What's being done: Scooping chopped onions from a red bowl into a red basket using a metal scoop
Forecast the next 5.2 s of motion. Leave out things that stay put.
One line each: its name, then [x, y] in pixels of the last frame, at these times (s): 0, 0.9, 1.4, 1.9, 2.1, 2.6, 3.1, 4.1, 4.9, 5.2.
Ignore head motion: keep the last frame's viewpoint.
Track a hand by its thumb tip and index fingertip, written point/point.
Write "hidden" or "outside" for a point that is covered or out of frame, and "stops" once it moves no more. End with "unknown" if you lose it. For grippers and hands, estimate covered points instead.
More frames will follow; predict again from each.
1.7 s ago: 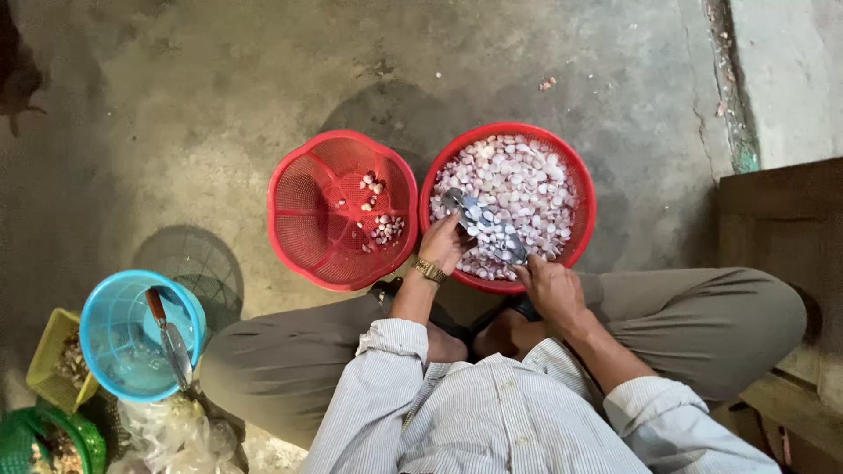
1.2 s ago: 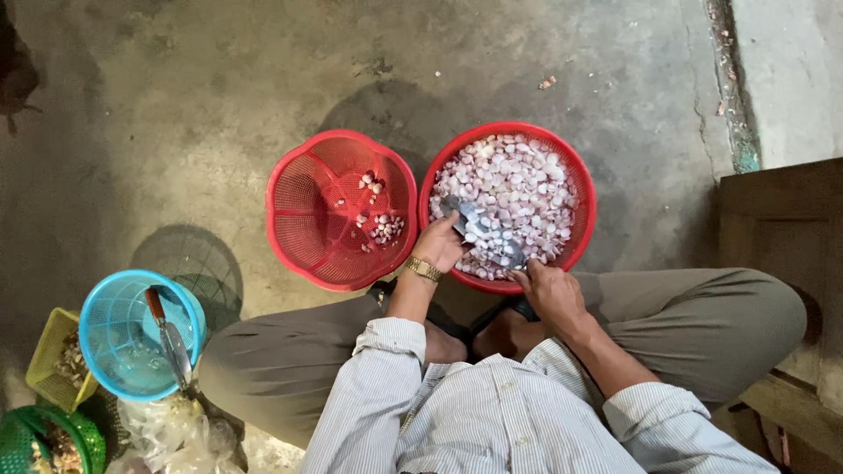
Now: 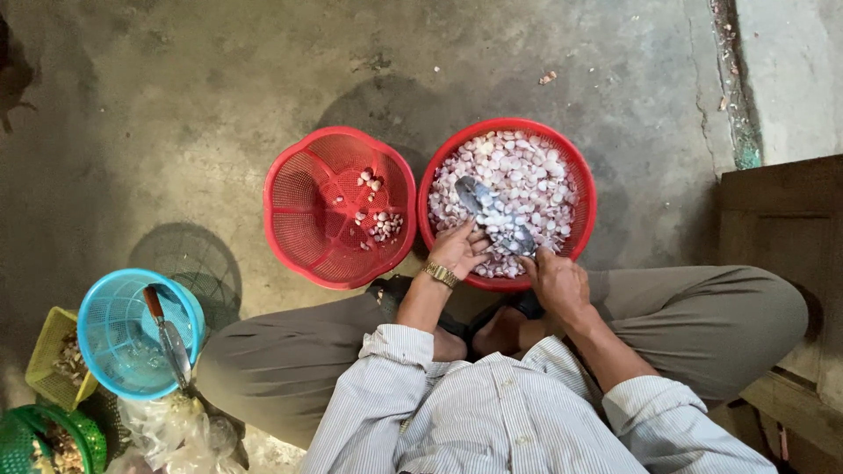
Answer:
metal slicing knife: [495, 217] [512, 208] [502, 210] [493, 213] [485, 220] [487, 218] [497, 216] [485, 230] [488, 229] [501, 213]
left hand: [475, 215]/[475, 225] [405, 191]/[406, 186] [369, 209]/[369, 215] [427, 194]/[427, 193] [431, 200]/[435, 192] [461, 211]/[466, 211] [461, 205]/[472, 216] [461, 203]/[457, 218] [464, 205]/[465, 211] [485, 229]/[486, 227]
right hand: [525, 261]/[541, 270] [536, 257]/[553, 263] [527, 258]/[542, 260] [523, 262]/[535, 253] [521, 266]/[533, 256] [518, 263]/[534, 262] [527, 259]/[540, 267] [520, 274]/[537, 280] [523, 273]/[539, 277] [530, 262]/[545, 264]

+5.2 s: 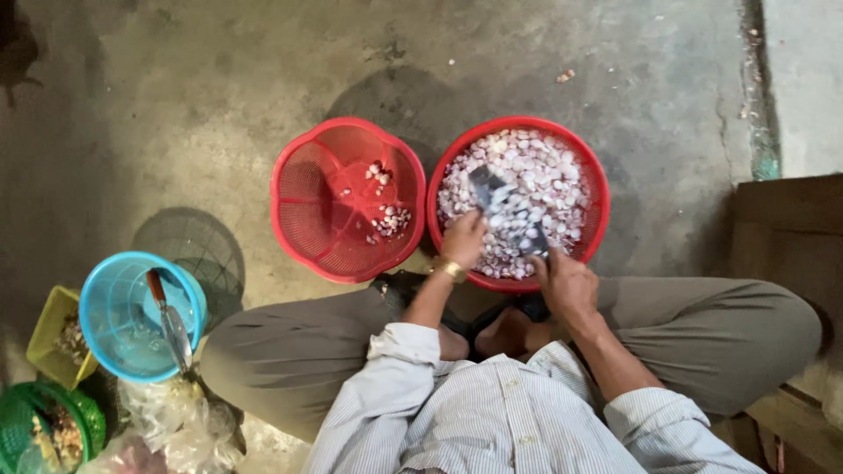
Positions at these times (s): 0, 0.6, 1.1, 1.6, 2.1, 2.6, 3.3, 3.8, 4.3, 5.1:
metal slicing knife: [508, 211] [516, 207] [512, 207] [508, 206] [502, 212] [490, 227] [497, 221] [513, 206] [526, 194] [523, 197]
left hand: [491, 227]/[492, 224] [340, 195]/[343, 193] [355, 214]/[352, 213] [422, 178]/[426, 190] [464, 218]/[460, 214] [465, 213]/[465, 214] [470, 212]/[474, 217] [501, 205]/[491, 198] [521, 224]/[518, 213] [405, 196]/[404, 192]
right hand: [535, 261]/[550, 264] [539, 258]/[553, 261] [534, 259]/[547, 257] [530, 259]/[543, 255] [530, 262]/[543, 253] [526, 271]/[542, 272] [529, 268]/[547, 275] [545, 257]/[556, 242] [553, 252]/[566, 237] [550, 256]/[564, 241]

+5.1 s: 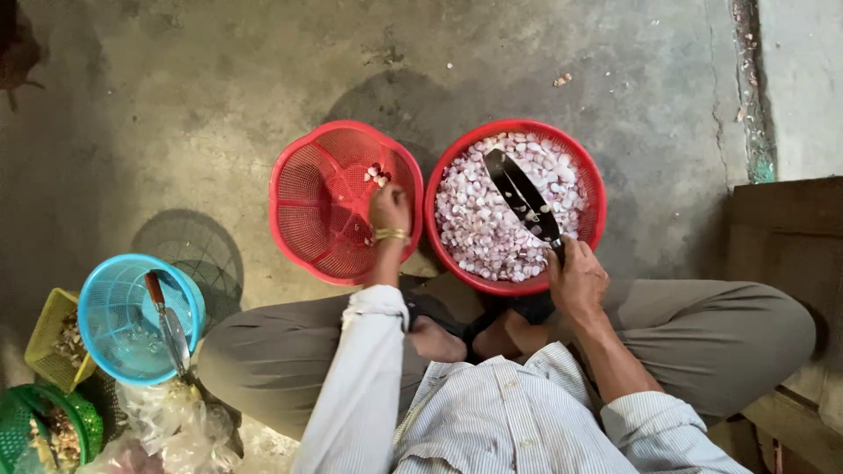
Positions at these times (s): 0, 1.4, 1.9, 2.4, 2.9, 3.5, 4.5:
metal slicing knife: [520, 196] [495, 214] [487, 225] [493, 218] [489, 222] [493, 221] [506, 204]
left hand: [404, 195]/[402, 191] [477, 223]/[480, 220] [466, 207]/[462, 220] [469, 210]/[466, 222] [468, 205]/[461, 211] [473, 200]/[469, 210] [391, 190]/[389, 195]
right hand: [547, 254]/[561, 239] [523, 261]/[538, 265] [523, 270]/[536, 275] [525, 264]/[540, 270] [525, 267]/[537, 272] [524, 267]/[540, 274] [529, 253]/[542, 253]

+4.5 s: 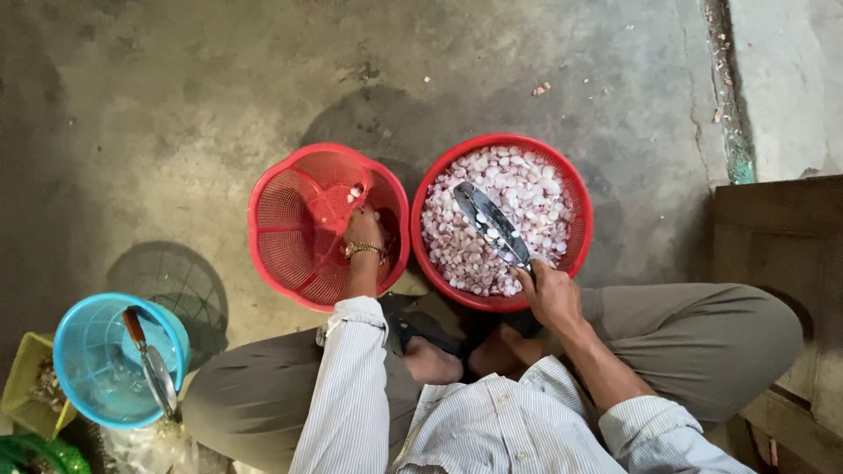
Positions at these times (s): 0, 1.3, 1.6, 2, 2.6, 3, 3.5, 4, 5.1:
metal slicing knife: [491, 224] [479, 246] [480, 250] [477, 247] [482, 236] [481, 244] [487, 236] stops
peeled shallot: hidden hidden hidden hidden hidden hidden hidden [353, 198] [379, 205]
left hand: [376, 214]/[374, 218] [445, 227]/[451, 234] [440, 224]/[444, 234] [451, 230]/[449, 241] [463, 228]/[464, 235] [457, 230]/[447, 242] [471, 239]/[463, 246] [458, 228]/[459, 236] [372, 203]/[377, 200]
right hand: [518, 273]/[530, 271] [513, 290]/[528, 295] [517, 294]/[529, 298] [512, 291]/[527, 298] [514, 282]/[528, 287] [515, 290]/[530, 296] [518, 283]/[534, 289] [516, 285]/[532, 290] [511, 281]/[521, 274]

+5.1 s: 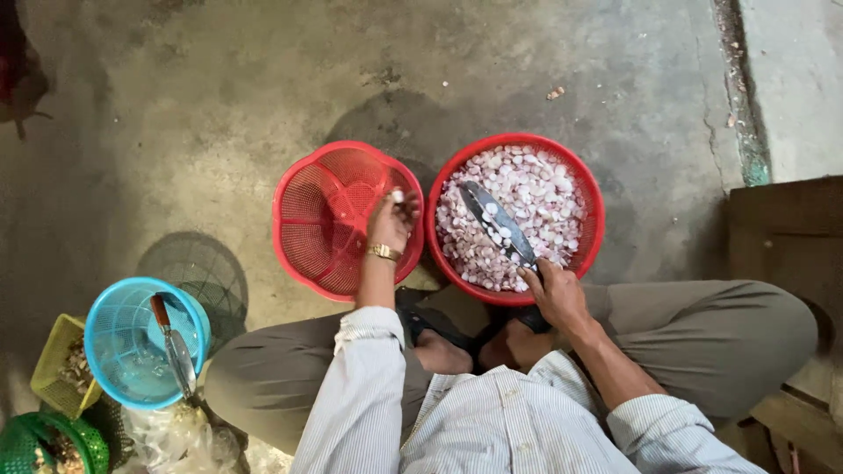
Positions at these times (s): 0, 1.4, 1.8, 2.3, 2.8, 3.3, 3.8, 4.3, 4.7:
left hand: [390, 195]/[395, 191] [475, 227]/[477, 229] [468, 223]/[471, 224] [476, 225]/[482, 231] [485, 229]/[482, 240] [474, 231]/[478, 241] [381, 236]/[376, 241] [395, 248]/[391, 246] [388, 216]/[391, 220]
right hand: [524, 274]/[535, 268] [529, 271]/[545, 279] [526, 282]/[539, 288] [528, 280]/[540, 277] [534, 273]/[549, 283] [533, 276]/[548, 283] [533, 272]/[548, 281] [529, 275]/[544, 282] [526, 276]/[541, 280]

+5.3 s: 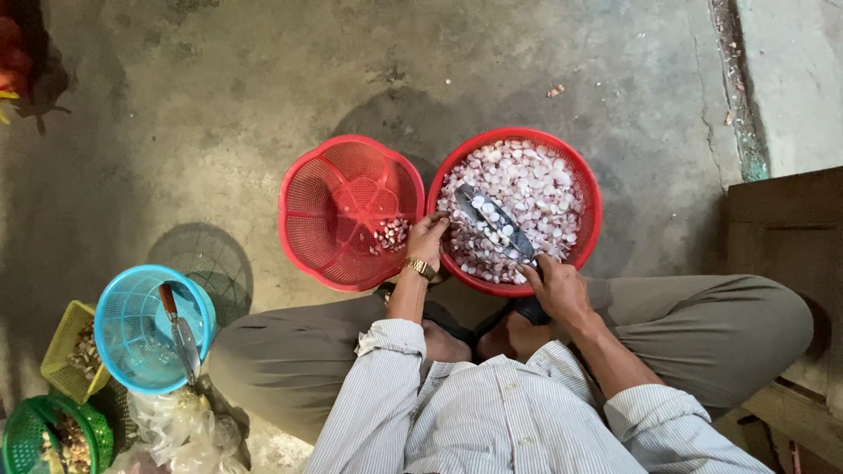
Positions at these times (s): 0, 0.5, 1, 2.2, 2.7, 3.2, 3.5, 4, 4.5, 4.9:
left hand: [446, 218]/[446, 213] [452, 216]/[450, 213] [477, 220]/[475, 226] [401, 200]/[397, 201] [387, 233]/[390, 235] [390, 236]/[386, 232] [383, 217]/[381, 222] [446, 210]/[461, 226] [475, 221]/[475, 232] [476, 218]/[471, 225]

